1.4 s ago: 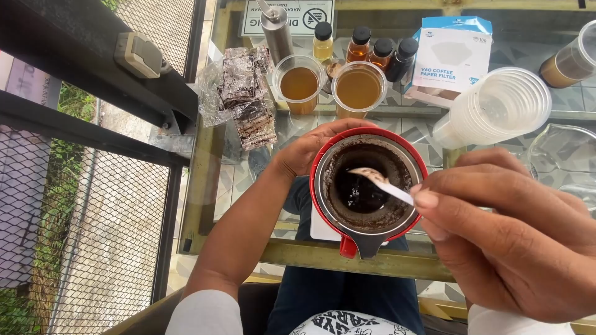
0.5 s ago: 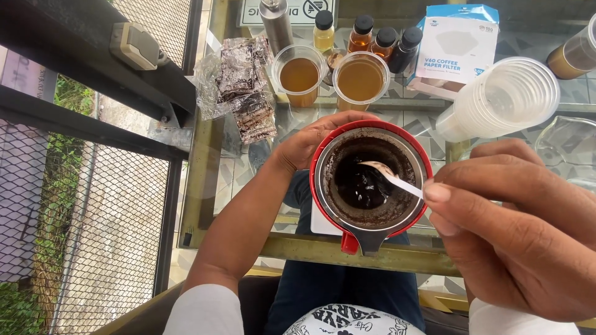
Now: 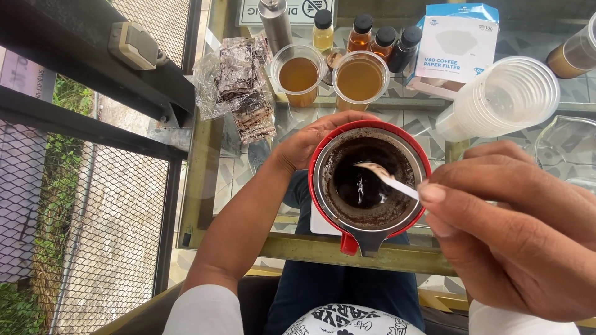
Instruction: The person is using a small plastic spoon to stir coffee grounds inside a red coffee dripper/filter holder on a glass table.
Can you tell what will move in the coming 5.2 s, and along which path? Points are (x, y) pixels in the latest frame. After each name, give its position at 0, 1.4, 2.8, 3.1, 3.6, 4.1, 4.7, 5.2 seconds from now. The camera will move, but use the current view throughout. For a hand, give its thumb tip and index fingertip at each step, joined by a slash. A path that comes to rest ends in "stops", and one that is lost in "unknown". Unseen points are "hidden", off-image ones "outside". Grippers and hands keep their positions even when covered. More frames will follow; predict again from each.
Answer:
small white plastic spoon: (388, 179) (389, 180) (383, 202) (376, 190) (377, 191) (376, 192) (378, 203) (376, 203)
right hand: (438, 213)/(429, 190) (441, 214)/(429, 192) (442, 244)/(425, 219) (437, 231)/(425, 209) (438, 232)/(425, 210) (437, 231)/(422, 208) (435, 239)/(422, 211) (435, 239)/(417, 213)

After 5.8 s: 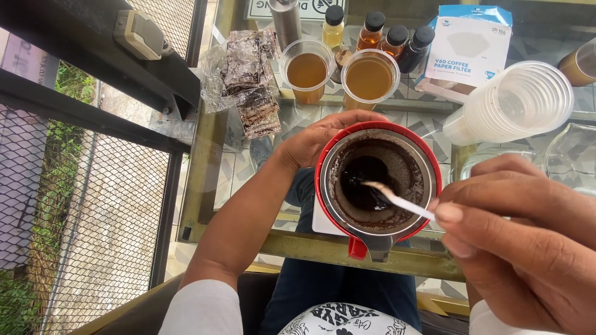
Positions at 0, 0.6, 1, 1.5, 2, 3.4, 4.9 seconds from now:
small white plastic spoon: (396, 199) (392, 187) (395, 184) (395, 187) (389, 193) (390, 197) (398, 204)
right hand: (452, 236)/(441, 206) (448, 222)/(433, 194) (451, 214)/(435, 189) (444, 222)/(434, 192) (439, 219)/(427, 190) (434, 235)/(423, 215) (424, 213)/(429, 202)

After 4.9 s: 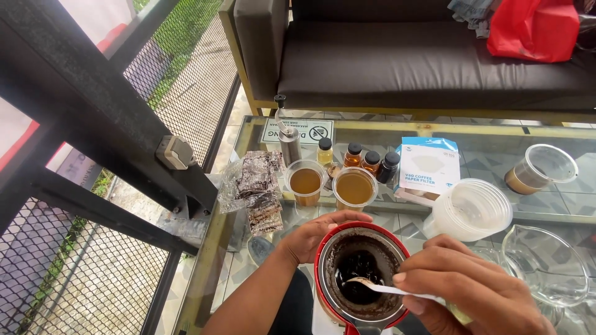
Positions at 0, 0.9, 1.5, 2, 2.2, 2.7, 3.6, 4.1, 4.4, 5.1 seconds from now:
small white plastic spoon: (377, 288) (380, 292) (381, 271) (384, 295) (385, 279) (381, 292) (378, 284) (380, 271) (375, 284) (374, 281)
right hand: (398, 295)/(400, 285) (415, 298)/(413, 294) (416, 285)/(415, 279) (422, 303)/(416, 300) (417, 295)/(411, 281) (415, 302)/(410, 296) (425, 307)/(415, 292) (420, 291)/(413, 279) (419, 302)/(406, 284) (418, 298)/(407, 284)

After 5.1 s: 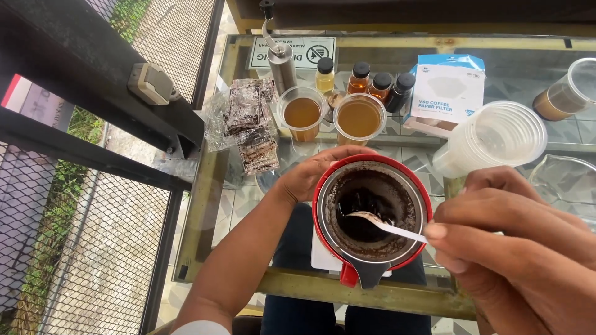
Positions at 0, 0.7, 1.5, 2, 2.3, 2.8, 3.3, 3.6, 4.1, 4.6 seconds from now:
small white plastic spoon: (385, 226) (387, 226) (398, 217) (398, 223) (388, 222) (390, 217) (391, 216) (401, 224) (402, 226) (399, 229)
right hand: (441, 246)/(427, 230) (439, 249)/(423, 227) (449, 240)/(437, 217) (448, 249)/(434, 222) (440, 253)/(433, 231) (437, 244)/(433, 228) (437, 244)/(434, 224) (454, 244)/(442, 225) (453, 248)/(440, 227) (449, 249)/(437, 231)

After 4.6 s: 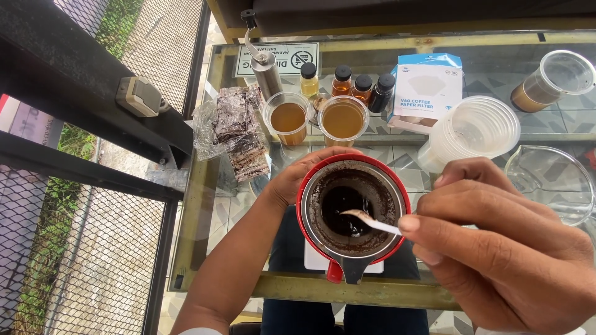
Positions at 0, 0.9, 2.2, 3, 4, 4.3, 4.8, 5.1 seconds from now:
small white plastic spoon: (372, 222) (363, 220) (371, 219) (364, 225) (362, 224) (363, 208) (368, 207) (364, 220)
right hand: (418, 238)/(406, 222) (404, 238)/(400, 221) (413, 239)/(403, 221) (406, 245)/(393, 236) (406, 245)/(394, 233) (410, 233)/(402, 218) (413, 236)/(398, 218) (407, 249)/(392, 234)

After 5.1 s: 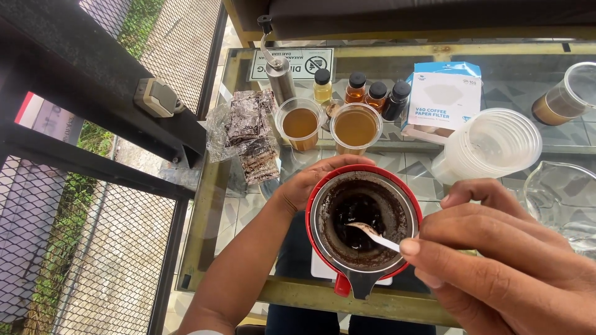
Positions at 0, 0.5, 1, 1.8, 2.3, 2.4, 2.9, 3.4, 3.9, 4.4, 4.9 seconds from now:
small white plastic spoon: (375, 236) (379, 237) (375, 238) (382, 224) (375, 239) (376, 240) (375, 226) (382, 220) (384, 225) (380, 234) (381, 234)
right hand: (419, 270)/(405, 253) (424, 261)/(411, 245) (420, 268)/(407, 249) (431, 246)/(416, 229) (422, 270)/(406, 247) (424, 264)/(407, 244) (418, 260)/(402, 240) (430, 241)/(417, 230) (427, 249)/(415, 233) (425, 258)/(410, 241) (425, 260)/(412, 241)

